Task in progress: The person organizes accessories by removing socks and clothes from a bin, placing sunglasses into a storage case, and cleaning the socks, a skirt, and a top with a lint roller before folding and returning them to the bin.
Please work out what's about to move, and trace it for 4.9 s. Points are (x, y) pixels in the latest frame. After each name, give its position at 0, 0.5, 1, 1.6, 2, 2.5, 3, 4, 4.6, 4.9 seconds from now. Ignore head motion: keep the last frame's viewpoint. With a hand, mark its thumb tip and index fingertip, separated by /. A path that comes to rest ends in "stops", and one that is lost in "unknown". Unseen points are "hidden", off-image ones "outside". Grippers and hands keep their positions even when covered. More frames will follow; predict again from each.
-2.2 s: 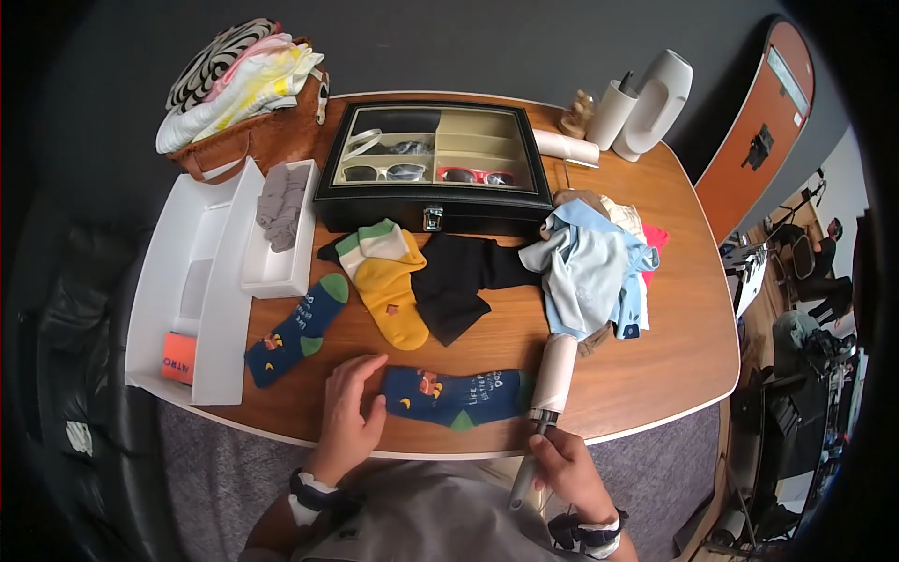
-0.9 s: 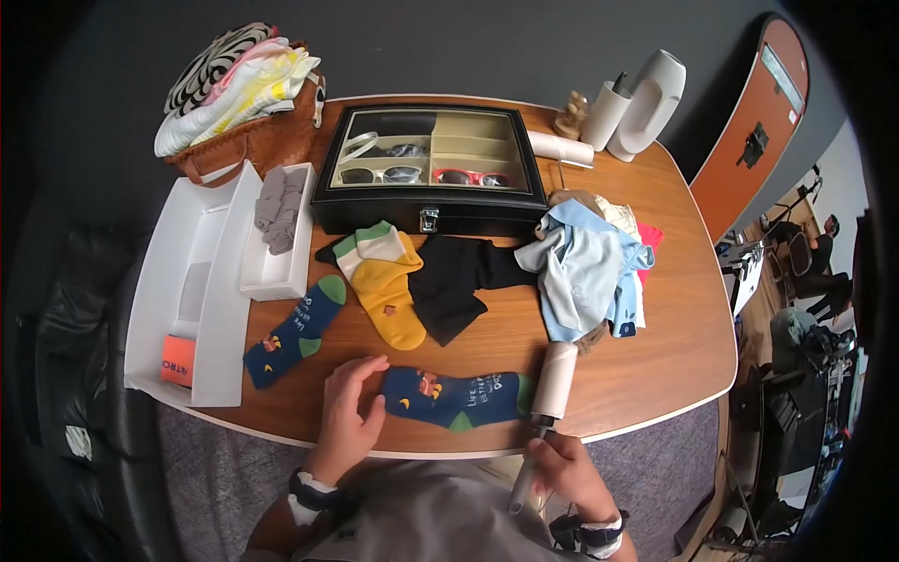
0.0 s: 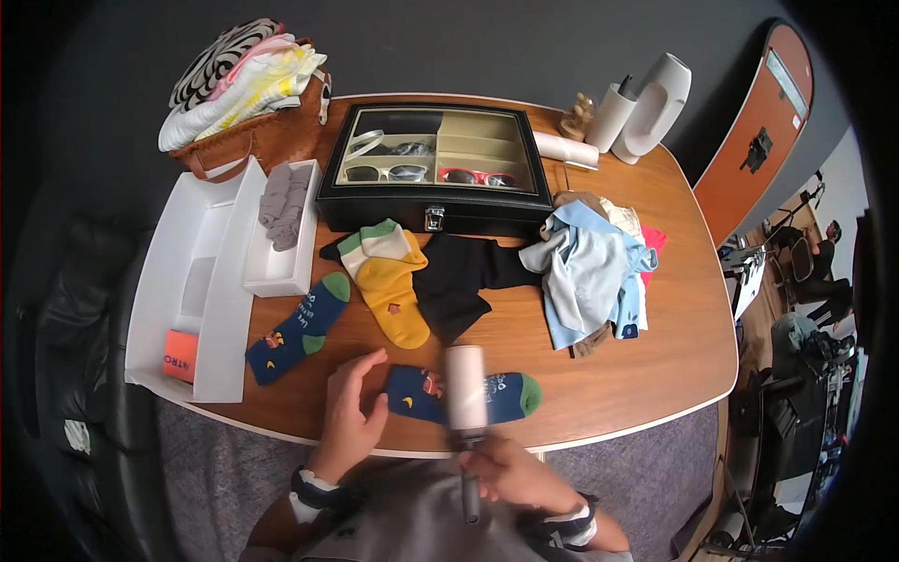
lint roller with grey handle: (466, 410) (582, 400) (644, 345) (653, 344) (653, 344) (663, 360) (541, 366) (579, 395) (445, 414) (507, 399)
navy sock with green heel and toe: (452, 395) (452, 395) (452, 395) (470, 390) (490, 365) (493, 381) stops
left hand: (382, 398)/(380, 354) (383, 399)/(384, 357) (398, 395)/(399, 358) (405, 390)/(405, 372) (411, 411)/(426, 391) (414, 406)/(420, 383) (410, 403)/(398, 354) (414, 405)/(414, 363) (412, 406)/(402, 352) (414, 405)/(420, 380)
right hand: (460, 455)/(470, 475) (558, 437)/(553, 458) (630, 366)/(627, 390) (534, 395)/(535, 379) (555, 406)/(543, 385) (651, 387)/(660, 391) (541, 417)/(538, 422) (556, 430)/(546, 444) (453, 453)/(461, 456) (495, 441)/(497, 452)

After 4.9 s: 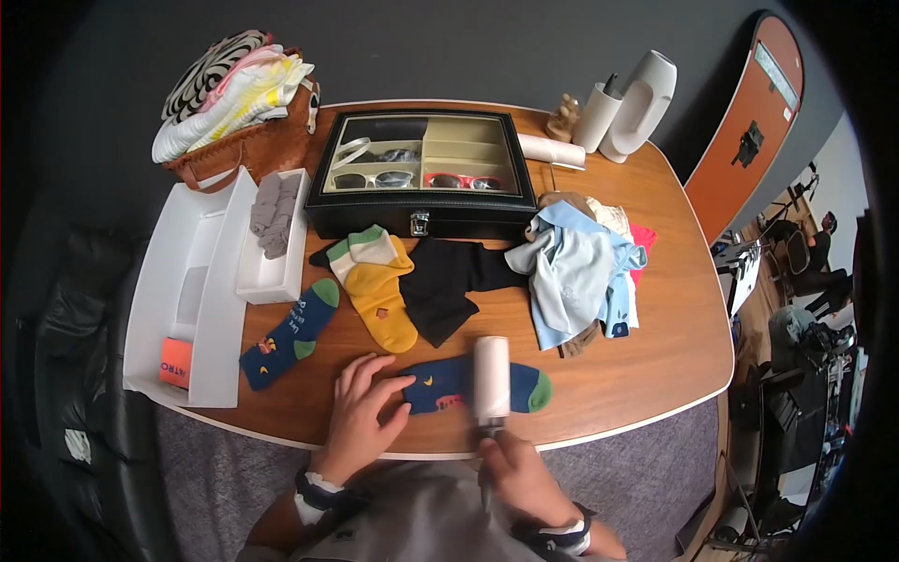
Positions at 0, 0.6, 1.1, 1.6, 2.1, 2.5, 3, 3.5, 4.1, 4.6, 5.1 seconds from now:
lint roller with grey handle: (492, 399) (549, 394) (432, 409) (507, 393) (551, 393) (427, 414) (510, 404) (592, 395) (645, 337) stops
navy sock with green heel and toe: (466, 382) (466, 382) (466, 382) (466, 382) (466, 382) (466, 382) (466, 382) (466, 382) (466, 382) (469, 387) (302, 359)
left hand: (403, 407)/(408, 382) (402, 406)/(400, 365) (401, 407)/(384, 350) (403, 407)/(407, 371) (402, 407)/(401, 364) (404, 408)/(383, 349) (402, 407)/(403, 361) (403, 409)/(410, 378) (418, 419)/(425, 400) (398, 406)/(403, 393) (239, 373)/(248, 365)
right hand: (484, 441)/(487, 453) (532, 437)/(528, 453) (447, 450)/(454, 454) (502, 437)/(504, 451) (535, 437)/(532, 449) (438, 458)/(447, 457) (496, 448)/(500, 467) (577, 427)/(566, 445) (639, 356)/(639, 369) (539, 408)/(536, 397) (349, 296)/(347, 300)

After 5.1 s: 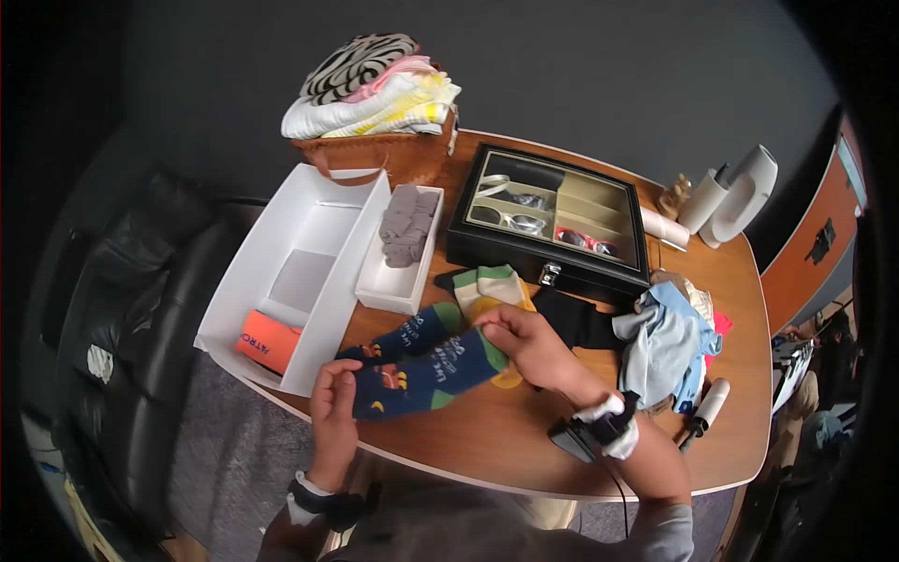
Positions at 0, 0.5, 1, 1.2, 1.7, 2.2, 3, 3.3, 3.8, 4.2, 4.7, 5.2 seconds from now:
navy sock with green heel and toe: (428, 378) (410, 342) (417, 362) (416, 365) (488, 406) (542, 429) (510, 429) (525, 433) (520, 446) (518, 444) (512, 437) (352, 360)
navy sock with green heel and toe: (403, 337) hidden hidden hidden (490, 409) (544, 431) (512, 432) (526, 436) (522, 447) (520, 446) (513, 439) (349, 363)
left hand: (347, 372)/(358, 367) (380, 376)/(363, 342) (386, 387)/(373, 355) (386, 392)/(372, 369) (430, 411)/(426, 396) (489, 425)/(496, 402) (495, 436)/(493, 396) (501, 434)/(506, 396) (493, 422)/(505, 410) (502, 425)/(508, 409) (498, 443)/(493, 399) (301, 368)/(300, 317)
right hand: (484, 329)/(477, 331) (440, 313)/(447, 299) (450, 342)/(449, 320) (445, 345)/(444, 323) (545, 414)/(541, 391) (593, 419)/(604, 404) (546, 439)/(551, 416) (556, 433)/(562, 405) (552, 435)/(549, 426) (540, 434)/(543, 425) (530, 455)/(538, 427) (375, 370)/(367, 339)

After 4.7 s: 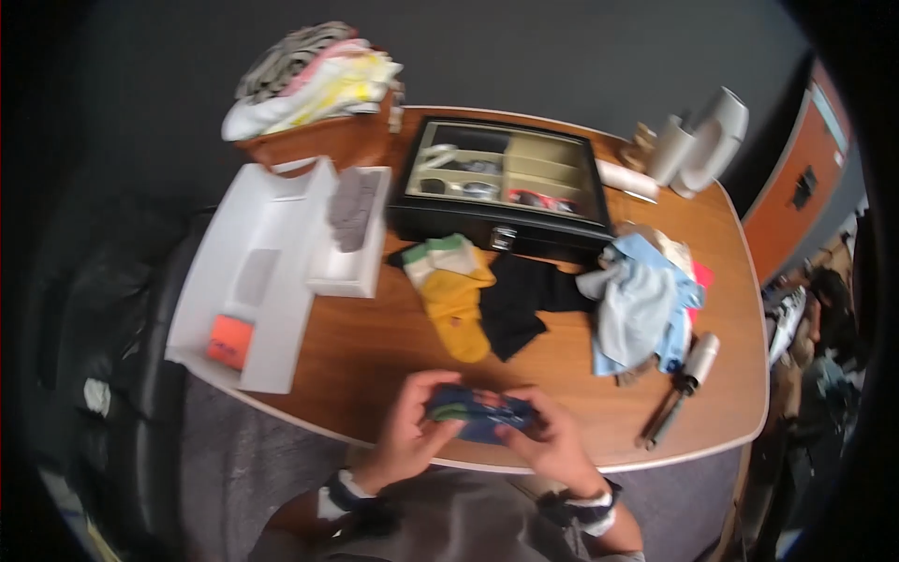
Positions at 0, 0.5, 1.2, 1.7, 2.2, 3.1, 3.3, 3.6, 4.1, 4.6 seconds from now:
lint roller with grey handle: (692, 375) (692, 375) (692, 375) (692, 375) (692, 375) (692, 375) (692, 375) (692, 375) (692, 375) (659, 385)
navy sock with green heel and toe: (479, 413) (293, 348) (266, 305) (230, 296) (250, 298) stops
navy sock with green heel and toe: (479, 416) (293, 350) (266, 306) (230, 298) (250, 299) stops
yellow sock with cream and green cuff: (458, 295) (458, 295) (458, 295) (458, 295) (449, 298) (519, 408) (516, 413) (503, 409) (532, 409) (532, 409)
left hand: (461, 421)/(449, 375) (242, 361)/(233, 310) (241, 292)/(238, 278) (226, 303)/(231, 285) (412, 414)/(419, 399) (482, 446)/(486, 420) (461, 421)/(479, 400) (459, 453)/(478, 418) (463, 416)/(467, 397) (453, 403)/(455, 378)
right hand: (497, 431)/(501, 400) (302, 355)/(291, 324) (265, 290)/(265, 287) (235, 319)/(231, 306) (453, 307)/(453, 290) (580, 383)/(572, 371) (600, 394)/(592, 380) (559, 425)/(556, 408) (679, 402)/(688, 402) (622, 434)/(616, 438)

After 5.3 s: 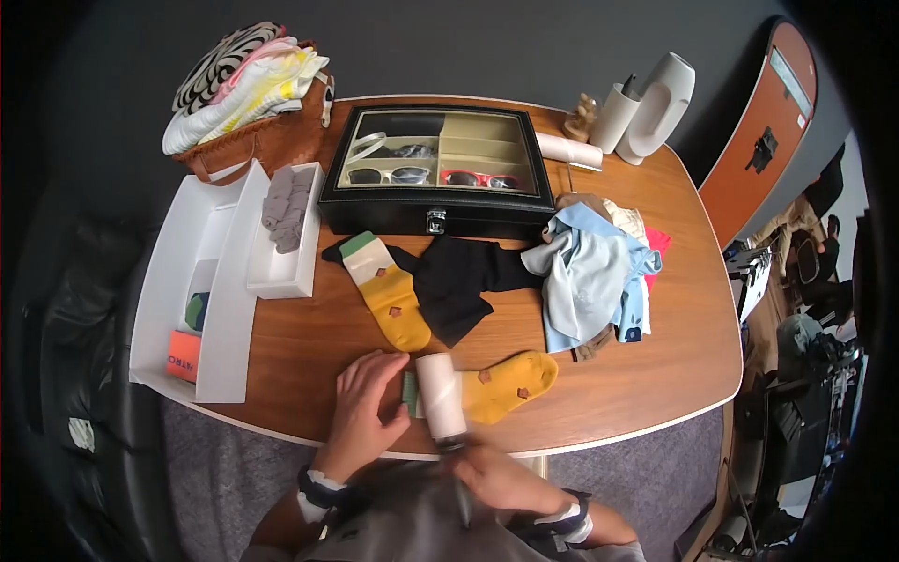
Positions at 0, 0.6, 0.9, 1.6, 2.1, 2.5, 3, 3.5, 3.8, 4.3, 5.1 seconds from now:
lint roller with grey handle: (445, 417) (570, 400) (540, 398) (481, 412) (561, 405) (543, 401) (450, 420) (569, 402) (634, 386) (645, 352) (649, 352)
yellow sock with cream and green cuff: (480, 392) (480, 392) (480, 392) (480, 392) (480, 392) (480, 392) (480, 392) (480, 392) (480, 392) (480, 392) (478, 364)
left hand: (400, 408)/(402, 358) (400, 407)/(410, 375) (400, 404)/(402, 364) (406, 409)/(406, 365) (405, 410)/(410, 371) (405, 410)/(407, 367) (404, 409)/(398, 357) (405, 409)/(407, 364) (406, 407)/(409, 365) (415, 393)/(414, 370) (386, 406)/(402, 398)
right hand: (448, 461)/(451, 466) (556, 436)/(546, 459) (523, 444)/(520, 467) (475, 452)/(490, 479) (547, 443)/(546, 465) (524, 448)/(526, 474) (449, 461)/(461, 482) (556, 438)/(550, 466) (612, 410)/(600, 438) (634, 372)/(635, 394) (572, 403)/(561, 388)

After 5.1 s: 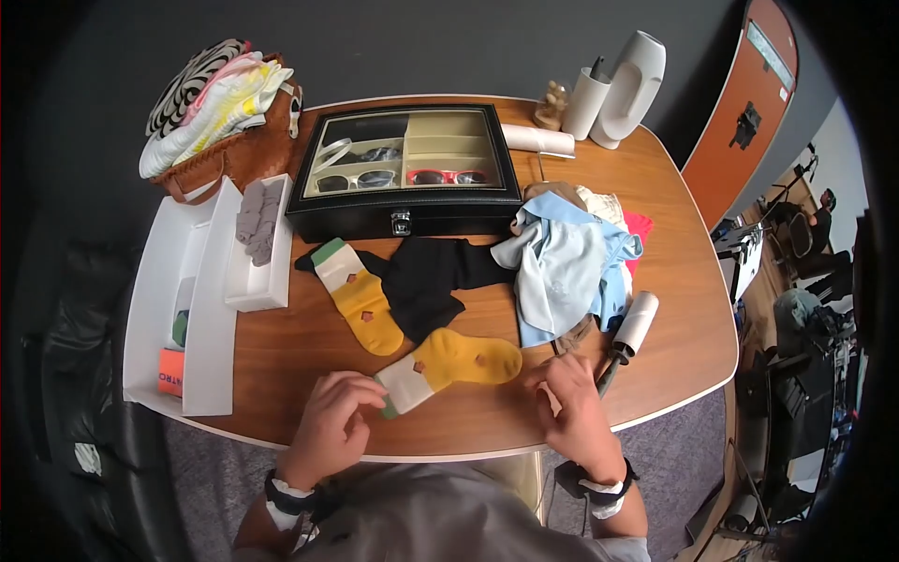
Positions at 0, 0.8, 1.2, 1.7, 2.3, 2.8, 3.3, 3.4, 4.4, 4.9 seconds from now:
lint roller with grey handle: (628, 341) (627, 342) (542, 365) (414, 421) (483, 401) (562, 395) (411, 424) (412, 423) (549, 394) (433, 415)
yellow sock with cream and green cuff: (447, 364) (463, 384) stops
left hand: (360, 410)/(372, 401) (390, 409)/(390, 385) (390, 410)/(372, 363) (389, 412)/(370, 358) (391, 413)/(391, 390) (392, 412)/(390, 391) (392, 423)/(361, 356) (393, 421)/(368, 357) (395, 413)/(397, 379) (391, 415)/(364, 354)
right hand: (549, 399)/(535, 384) (610, 374)/(618, 384) (528, 429)/(530, 428) (430, 468)/(438, 465) (476, 448)/(482, 465) (543, 433)/(533, 448) (436, 469)/(448, 467) (436, 467)/(447, 465) (538, 437)/(542, 450) (452, 461)/(461, 461)

